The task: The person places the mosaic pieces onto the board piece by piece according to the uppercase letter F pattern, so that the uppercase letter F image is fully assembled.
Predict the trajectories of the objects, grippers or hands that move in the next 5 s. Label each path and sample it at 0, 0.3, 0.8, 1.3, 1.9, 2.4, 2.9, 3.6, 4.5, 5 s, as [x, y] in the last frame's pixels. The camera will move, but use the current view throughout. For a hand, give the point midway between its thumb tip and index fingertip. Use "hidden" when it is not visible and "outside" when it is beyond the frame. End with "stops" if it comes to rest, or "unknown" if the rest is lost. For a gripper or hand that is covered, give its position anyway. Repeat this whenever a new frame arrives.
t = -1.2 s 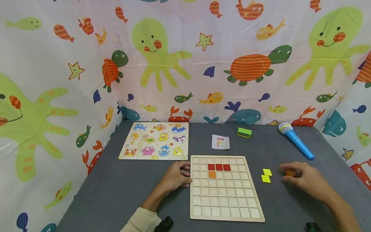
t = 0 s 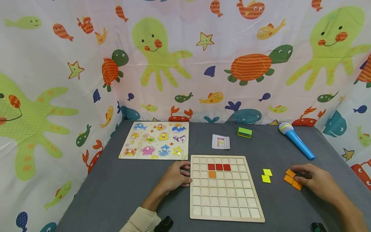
orange square mosaic tile: [290, 173] [290, 174] [290, 174] [289, 171] [279, 171] [269, 172] [255, 172] [238, 173] [220, 176] [214, 180]
right hand: [291, 172] [288, 172] [288, 172] [287, 171] [276, 171] [267, 172] [254, 171] [236, 172] [219, 176] [213, 179]

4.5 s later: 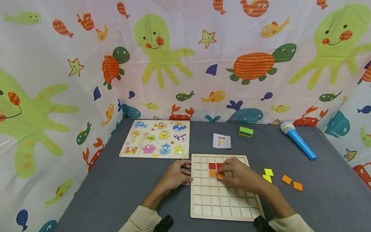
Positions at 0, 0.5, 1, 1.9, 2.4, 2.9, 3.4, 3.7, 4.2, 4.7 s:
orange square mosaic tile: [221, 175] [215, 179] stops
right hand: [220, 175] [214, 179] [213, 180] [213, 179] [221, 175] [236, 171] [252, 174] [261, 176] [274, 179] [285, 179]

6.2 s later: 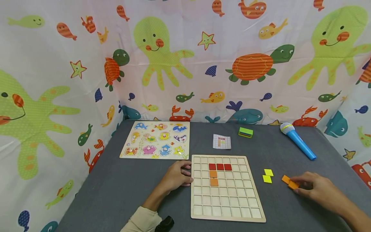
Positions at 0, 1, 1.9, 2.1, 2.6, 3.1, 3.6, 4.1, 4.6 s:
orange square mosaic tile: [293, 185] [267, 180] [242, 180] [237, 181] [228, 183] [221, 185] [215, 189] stops
right hand: [291, 183] [263, 179] [239, 180] [235, 180] [227, 182] [219, 186] [214, 189] [214, 190] [219, 186]

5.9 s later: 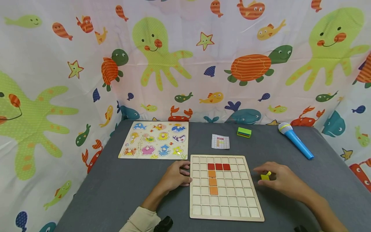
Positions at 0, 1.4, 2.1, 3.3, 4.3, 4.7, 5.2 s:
orange square mosaic tile: hidden [285, 179] [285, 179] [258, 181] [233, 187] [226, 190] [219, 194]
right hand: [255, 176] [282, 177] [283, 178] [256, 180] [231, 186] [225, 190] [218, 195]

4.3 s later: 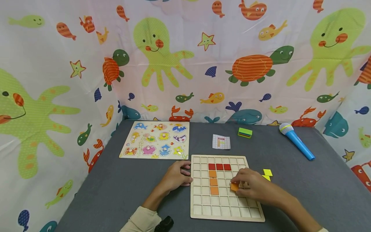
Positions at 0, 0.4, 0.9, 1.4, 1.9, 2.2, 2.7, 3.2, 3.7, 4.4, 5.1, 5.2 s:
orange square mosaic tile: [234, 187] [226, 190] [220, 194] [215, 198] stops
right hand: [232, 187] [225, 190] [218, 195] [214, 198] [214, 200] [214, 200] [217, 197] [229, 188] [243, 179] [259, 171] [266, 171] [266, 171]

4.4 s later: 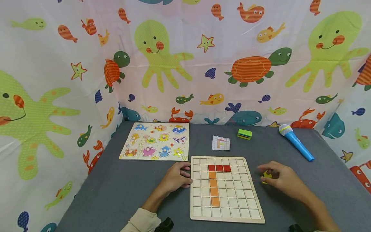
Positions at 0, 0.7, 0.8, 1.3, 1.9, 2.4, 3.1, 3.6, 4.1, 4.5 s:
yellow square mosaic tile: [267, 174] [267, 173] [267, 173] [268, 175] [268, 175] [267, 174] [252, 176] [239, 178] [230, 180] [226, 181]
right hand: [259, 172] [266, 172] [266, 172] [266, 173] [267, 174] [265, 173] [250, 174] [238, 178] [230, 180] [226, 180]

